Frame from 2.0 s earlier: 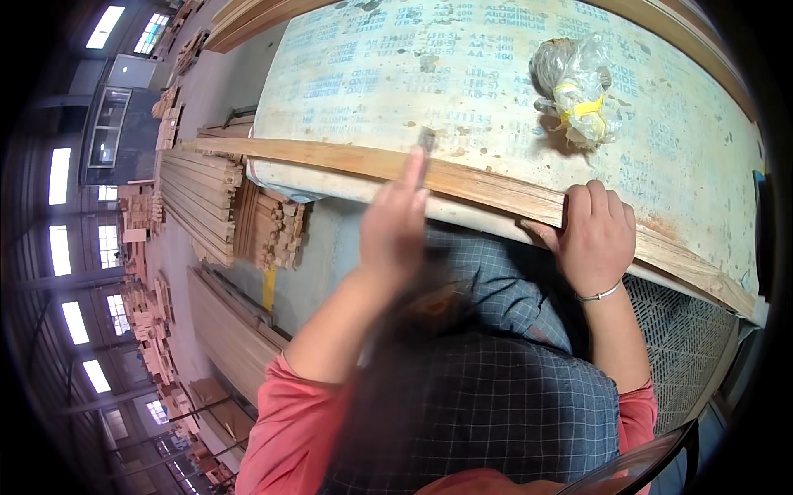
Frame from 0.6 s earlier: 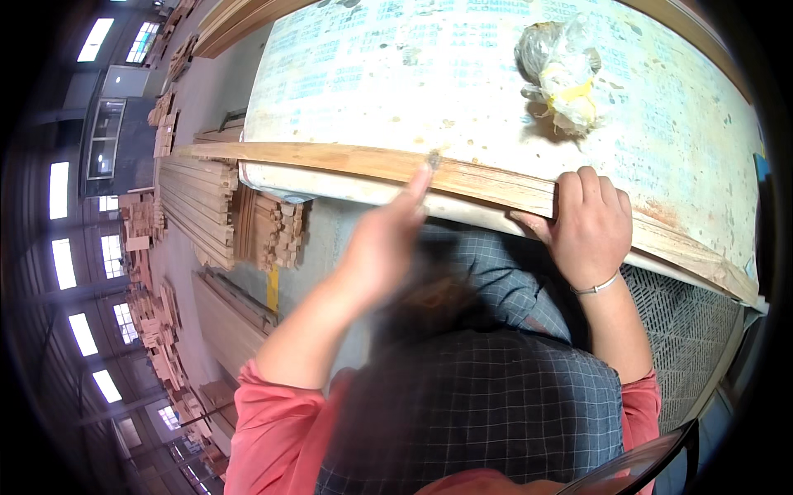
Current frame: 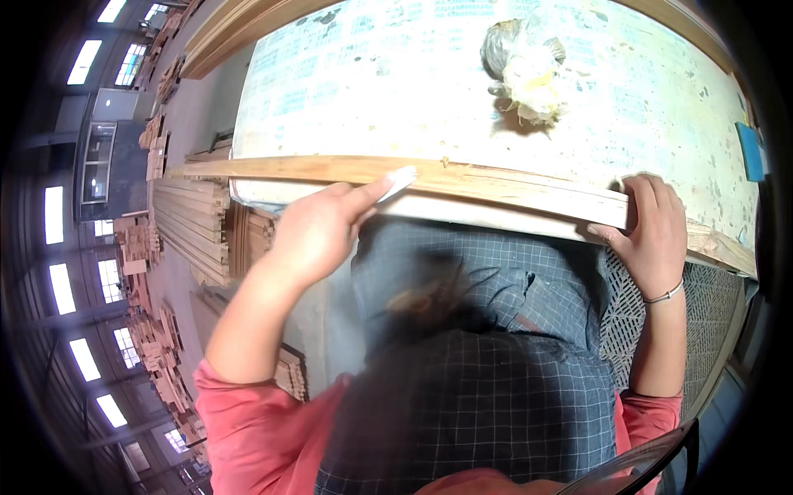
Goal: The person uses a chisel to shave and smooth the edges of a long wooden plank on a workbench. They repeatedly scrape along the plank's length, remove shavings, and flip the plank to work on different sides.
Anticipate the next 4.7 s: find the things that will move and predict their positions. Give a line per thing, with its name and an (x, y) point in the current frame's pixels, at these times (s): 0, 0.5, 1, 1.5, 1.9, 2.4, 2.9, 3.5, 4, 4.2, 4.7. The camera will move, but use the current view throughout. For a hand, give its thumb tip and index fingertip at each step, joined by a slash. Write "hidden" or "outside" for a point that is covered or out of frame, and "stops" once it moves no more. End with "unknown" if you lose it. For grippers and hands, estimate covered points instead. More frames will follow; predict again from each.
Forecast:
long wooden plank: (434, 177) (435, 200) (443, 202) (429, 181) (438, 185) (467, 186) (444, 182) (463, 186) (481, 186) (488, 189) (480, 192)
chisel-like metal scraper with wooden handle: (388, 188) (362, 198) (393, 224) (431, 181) (449, 173) (427, 170) (405, 167) (444, 167) (465, 168) (522, 187) (504, 180)
left hand: (368, 215)/(396, 178) (366, 203)/(384, 180) (394, 236)/(417, 200) (394, 203)/(442, 175) (401, 189)/(464, 171) (387, 180)/(442, 168) (364, 185)/(418, 165) (398, 183)/(455, 166) (425, 180)/(475, 172) (481, 201)/(541, 192) (455, 194)/(514, 181)
right hand: (598, 230)/(628, 186) (623, 230)/(633, 210) (625, 224)/(631, 207) (593, 226)/(631, 203) stops

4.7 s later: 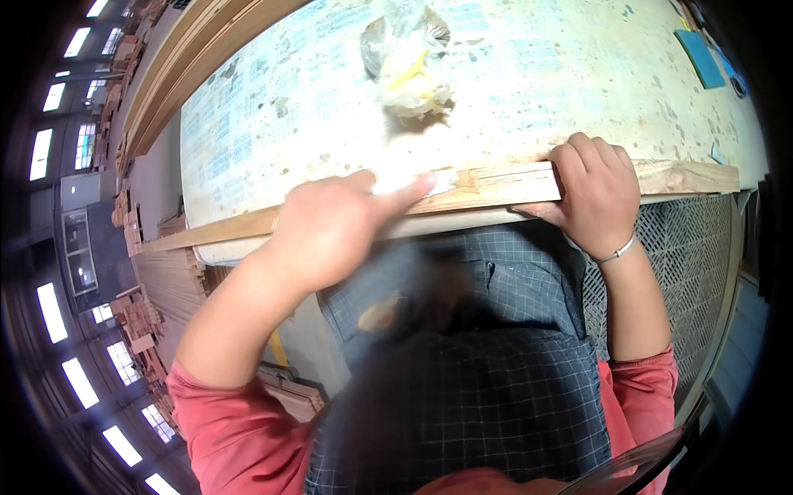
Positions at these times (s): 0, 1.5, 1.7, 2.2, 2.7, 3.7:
long wooden plank: (409, 198) (390, 198) (385, 197) (360, 183) (335, 189) (335, 189)
chisel-like metal scraper with wooden handle: (415, 186) (337, 197) (337, 208) (339, 240) (333, 239) (356, 259)
plastic bag of wood filler with yellow tie: (406, 62) (406, 62) (406, 62) (406, 62) (406, 62) (443, 27)
left hand: (369, 215)/(425, 183) (298, 224)/(351, 195) (304, 242)/(332, 205) (340, 278)/(332, 230) (337, 281)/(325, 242) (356, 299)/(347, 259)
right hand: (527, 201)/(565, 164) (527, 201)/(569, 167) (527, 201)/(569, 167) (396, 197)/(410, 153) (394, 448)/(272, 481) (452, 74)/outside

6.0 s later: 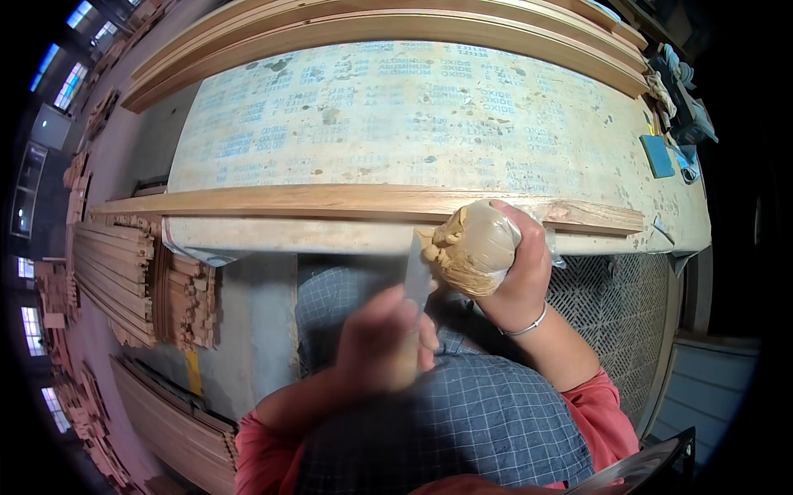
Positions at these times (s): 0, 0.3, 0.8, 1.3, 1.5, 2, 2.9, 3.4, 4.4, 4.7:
long wooden plank: (372, 202) (372, 202) (372, 202) (394, 208) (363, 214) (342, 215) stops
chisel-like metal scraper with wooden handle: (416, 282) (414, 287) (376, 242) (332, 234) (311, 233) (316, 217) (309, 244) (306, 229) (378, 218) (416, 243)
plastic bag of wood filler with yellow tie: (480, 247) (475, 248) (542, 121) (548, 144) stops
left hand: (408, 299)/(432, 296) (407, 304)/(431, 300) (372, 257)/(385, 241) (331, 243)/(327, 216) (312, 244)/(305, 216) (320, 235)/(306, 202) (309, 259)/(301, 231) (305, 253)/(301, 220) (361, 264)/(369, 221) (385, 285)/(405, 239)
right hand: (444, 261)/(500, 202) (474, 242)/(482, 205) (540, 156)/(552, 105) (584, 241)/(606, 215) (527, 250)/(560, 223) (498, 250)/(537, 231) stops

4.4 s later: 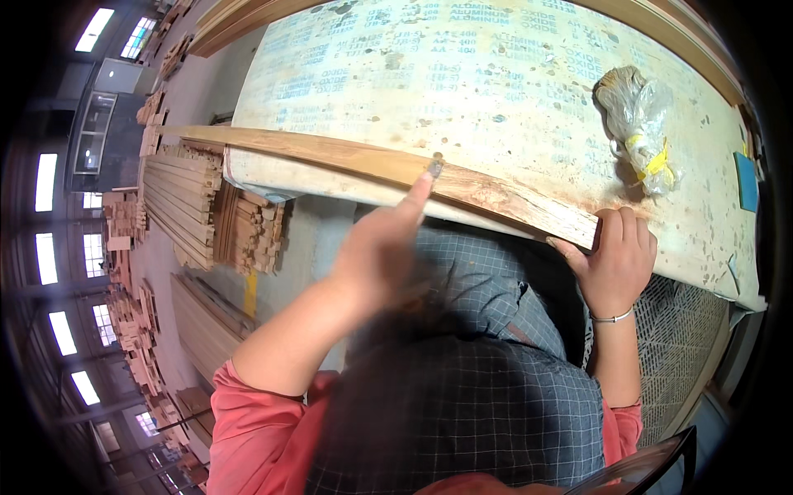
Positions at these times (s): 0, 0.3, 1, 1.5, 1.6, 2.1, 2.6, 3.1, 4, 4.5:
long wooden plank: (396, 167) (396, 166) (409, 168) (423, 175) (423, 174) (425, 173) (454, 184) (461, 185) (467, 188) (468, 188)
chisel-like metal scraper with wooden handle: (432, 176) (470, 211) (434, 182) (532, 244) (509, 221) (422, 207) (553, 225) (551, 225) (582, 239) (598, 263)
left hand: (407, 222)/(422, 178) (429, 249)/(457, 204) (419, 221)/(424, 182) (481, 276)/(514, 233) (467, 258)/(498, 219) (410, 245)/(423, 206) (521, 261)/(543, 219) (519, 271)/(551, 234) (548, 270)/(581, 234) (558, 282)/(605, 258)
right hand: (555, 238)/(606, 225) (556, 237)/(606, 223) (554, 238)/(602, 226) (554, 237)/(602, 228) (554, 237)/(602, 228) (557, 240)/(602, 227) (600, 264)/(629, 230) (599, 262)/(630, 230) (596, 261)/(629, 231) (604, 261)/(626, 235)

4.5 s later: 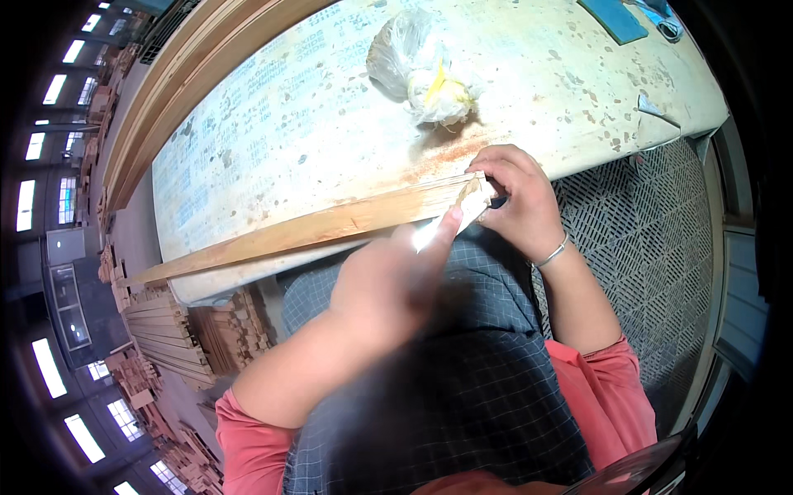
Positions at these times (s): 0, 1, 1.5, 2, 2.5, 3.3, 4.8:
long wooden plank: (316, 228) (309, 228) (446, 205) (445, 196) (328, 225) (325, 221) (298, 229)
chisel-like metal scraper with wooden handle: (446, 223) (448, 201) (469, 181) (432, 193) (340, 226) (365, 237) (369, 238)
left hand: (413, 264)/(452, 214) (401, 242)/(436, 202) (435, 196)/(439, 175) (411, 213)/(404, 196) (289, 247)/(319, 224) (311, 259)/(353, 231) (351, 280)/(355, 238)

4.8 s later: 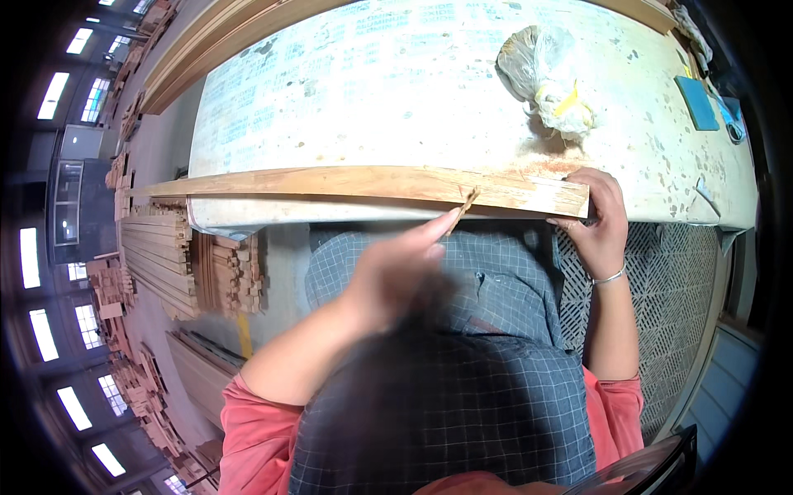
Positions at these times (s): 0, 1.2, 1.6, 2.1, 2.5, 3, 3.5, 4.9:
long wooden plank: (372, 182) (368, 196) (369, 198) (374, 196) (382, 197) (381, 198) (386, 199) (401, 200)
chisel-like metal scraper with wooden handle: (458, 214) (386, 217) (408, 218) (411, 218) (500, 224) (478, 226) (520, 269) (542, 230)
left hand: (426, 251)/(442, 210) (377, 243)/(379, 207) (389, 252)/(404, 212) (396, 252)/(405, 207) (464, 266)/(494, 216) (443, 262)/(469, 215) (464, 277)/(496, 241) (506, 246)/(552, 226)
right hand: (552, 218)/(573, 182) (575, 197)/(579, 184) (574, 196)/(579, 185) (571, 202)/(577, 187) (570, 200)/(575, 187) (568, 202)/(576, 189) (567, 204)/(575, 189) (565, 213)/(573, 189)

